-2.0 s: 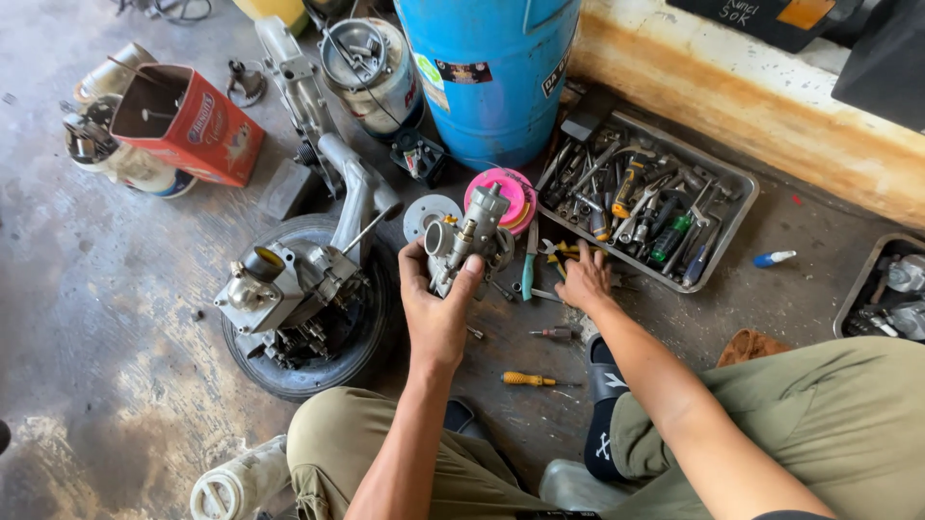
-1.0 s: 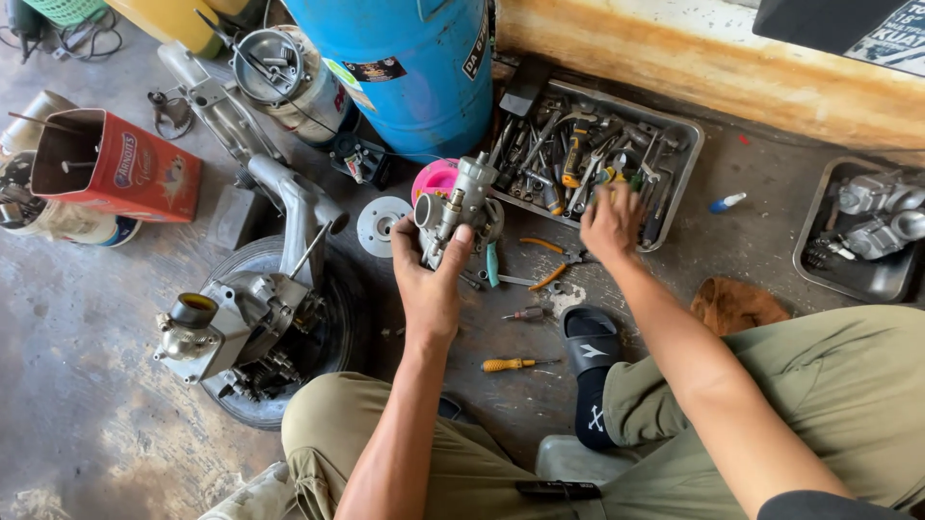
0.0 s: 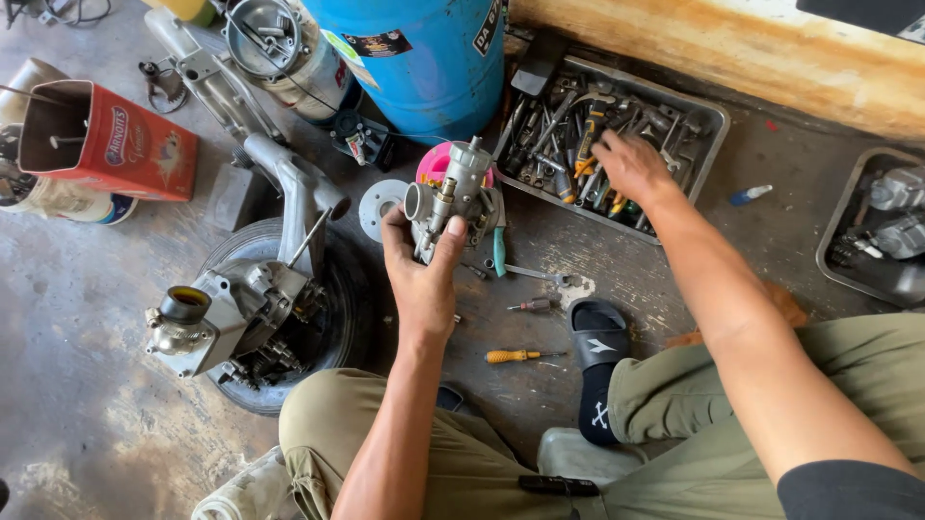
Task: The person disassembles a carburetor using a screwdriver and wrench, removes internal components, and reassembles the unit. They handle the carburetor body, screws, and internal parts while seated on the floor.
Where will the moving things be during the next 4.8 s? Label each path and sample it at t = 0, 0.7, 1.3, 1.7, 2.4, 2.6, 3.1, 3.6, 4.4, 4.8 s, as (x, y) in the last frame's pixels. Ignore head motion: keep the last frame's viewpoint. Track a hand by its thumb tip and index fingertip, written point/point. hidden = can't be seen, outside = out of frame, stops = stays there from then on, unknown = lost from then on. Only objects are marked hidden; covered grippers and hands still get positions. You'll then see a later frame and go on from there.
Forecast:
silver carburetor: (449, 198) (412, 211) (376, 230) (377, 229) (414, 215) (435, 204) (458, 189) (452, 194) (418, 201) (380, 228)
small silver ring wrench: (529, 273) (517, 269) (510, 312) (494, 354) (567, 269) (588, 245) (639, 184) (639, 172) hidden hidden
orange-handled screwdriver: (515, 355) (515, 355) (515, 355) (502, 361) (598, 213) (641, 210) stops
left hand: (465, 220)/(423, 203) (424, 237)/(381, 218) (388, 257)/(350, 236) (391, 254)/(351, 234) (424, 242)/(385, 221) (444, 230)/(409, 212) (472, 214)/(436, 198) (466, 216)/(430, 202) (429, 232)/(391, 210) (393, 254)/(353, 232)
right hand: (603, 156)/(598, 150) (542, 272)/(538, 258) (535, 317)/(526, 291) (522, 354)/(516, 335) (624, 200)/(611, 199) (670, 152)/(656, 148) (654, 187)/(653, 170) (627, 186)/(646, 175) (642, 166)/(648, 160) (459, 331)/(456, 304)

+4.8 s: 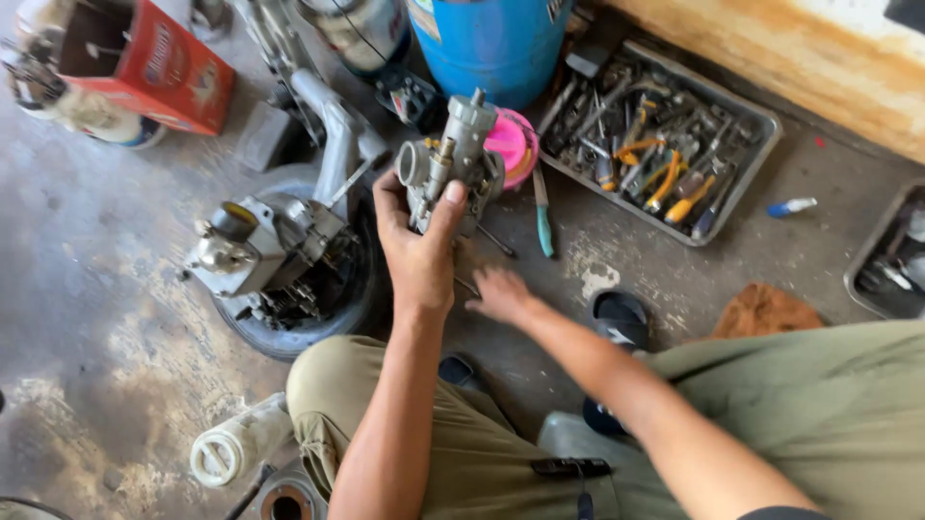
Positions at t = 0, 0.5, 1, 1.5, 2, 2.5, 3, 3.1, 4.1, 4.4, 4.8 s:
silver carburetor: (449, 160) (489, 142) (524, 150) (526, 167) (543, 188) (575, 191) (573, 188) (573, 189) (574, 199) (579, 201) (585, 206)
Y-shaped socket wrench: (468, 285) (503, 242) (689, 150) (705, 130) hidden hidden hidden hidden hidden hidden hidden
small yellow-and-black screwdriver: hidden hidden hidden hidden (667, 181) (686, 180) (668, 196) (667, 195) (656, 208) stops
left hand: (462, 186)/(418, 163) (493, 165)/(457, 149) (522, 155)/(498, 148) (495, 161)/(521, 160) (497, 188)/(573, 173) (523, 186)/(607, 192) (522, 184)/(605, 189) (522, 186)/(603, 192) (523, 191)/(606, 203) stops
right hand: (479, 297)/(480, 270) (533, 251)/(534, 243) (698, 176)/(709, 167) (690, 140)/(710, 115) (672, 202)/(673, 152) (752, 189)/(690, 193) (685, 208)/(664, 179) (675, 209)/(658, 177) (655, 222)/(644, 199) (665, 211)/(637, 214) (678, 191)/(647, 237)

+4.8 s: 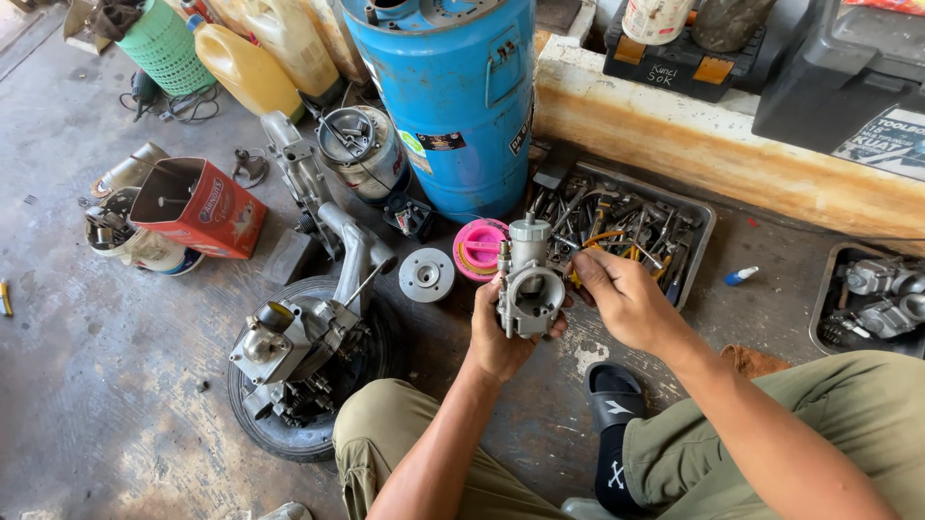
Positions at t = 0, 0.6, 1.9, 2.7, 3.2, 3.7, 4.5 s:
left hand: (485, 268)/(548, 281) (482, 270)/(544, 282) (481, 279)/(541, 280) (507, 287)/(531, 265) (510, 288)/(532, 266) (499, 265)/(506, 244) (488, 261)/(496, 250)
right hand: (582, 259)/(571, 296) (577, 278)/(557, 278) (568, 286)/(568, 258) (573, 286)/(571, 262) (573, 286)/(571, 262) (571, 287)/(569, 262) (566, 291)/(566, 267)

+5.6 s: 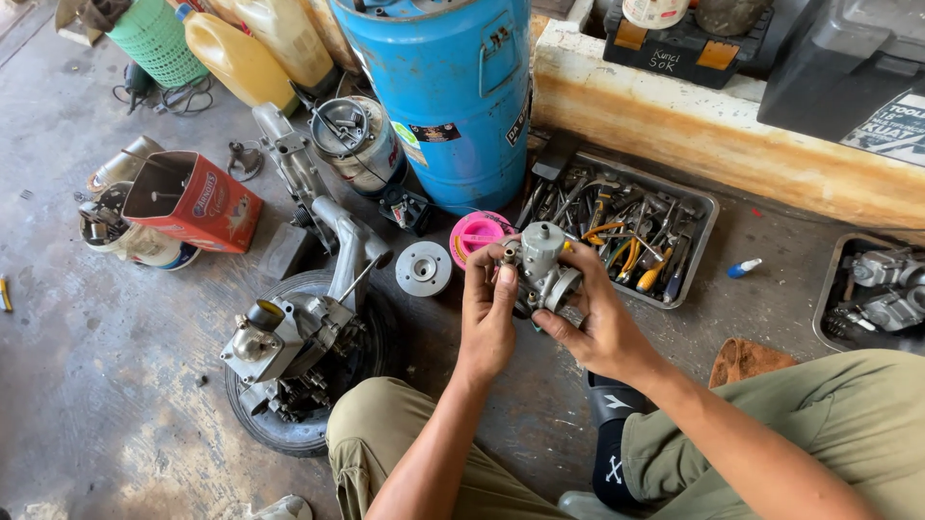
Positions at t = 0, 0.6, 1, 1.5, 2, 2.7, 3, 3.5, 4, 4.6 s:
silver carburetor: (542, 267) (547, 269) (546, 273) (524, 277) (517, 276) (465, 241) (482, 255) (504, 260) (499, 264) (484, 267)
small yellow-and-black screwdriver: (568, 246) (573, 237) (572, 238) (554, 246) (542, 248) (678, 224) hidden hidden hidden hidden
silver open-end wrench: hidden hidden hidden hidden hidden hidden hidden hidden (668, 169) (551, 332)
left hand: (508, 272)/(511, 257) (520, 275)/(512, 257) (518, 275)/(509, 265) (508, 281)/(503, 266) (510, 302)/(474, 239) (499, 248)/(469, 236) (532, 280)/(471, 245) (549, 289)/(492, 240) (532, 290)/(481, 242) (513, 275)/(440, 242)
right hand: (539, 316)/(549, 253) (546, 315)/(559, 250) (545, 314)/(555, 254) (531, 320)/(538, 262) (521, 324)/(525, 264) (677, 211)/(674, 206) (643, 227)/(656, 229) (666, 199)/(678, 196) (688, 204)/(708, 177) (552, 352)/(536, 351)

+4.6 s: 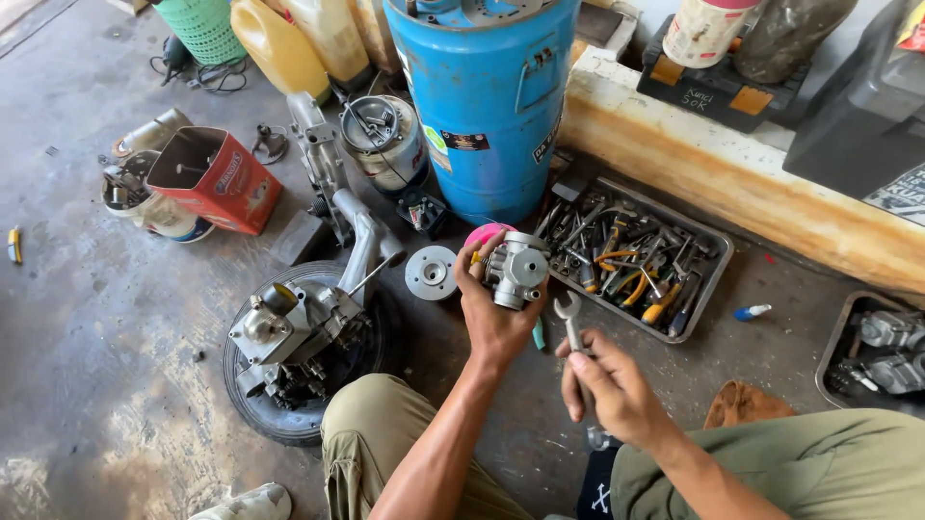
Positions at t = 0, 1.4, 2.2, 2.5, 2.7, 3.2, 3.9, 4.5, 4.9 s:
silver carburetor: (517, 270) (551, 291) (543, 294) (541, 283) (553, 288) stops
silver open-end wrench: (575, 341) (576, 333) (567, 325) (601, 315) (606, 316) (612, 318) stops
left hand: (544, 281)/(478, 240) (552, 300)/(517, 260) (550, 325)/(520, 268) (545, 311)/(510, 260) (556, 307)/(520, 262) (565, 314)/(523, 265) stops
right hand: (574, 361)/(558, 359) (570, 338)/(566, 322) (555, 329)/(561, 316) (566, 311)/(572, 316) (567, 308)/(573, 312) (568, 312)/(577, 310) stops

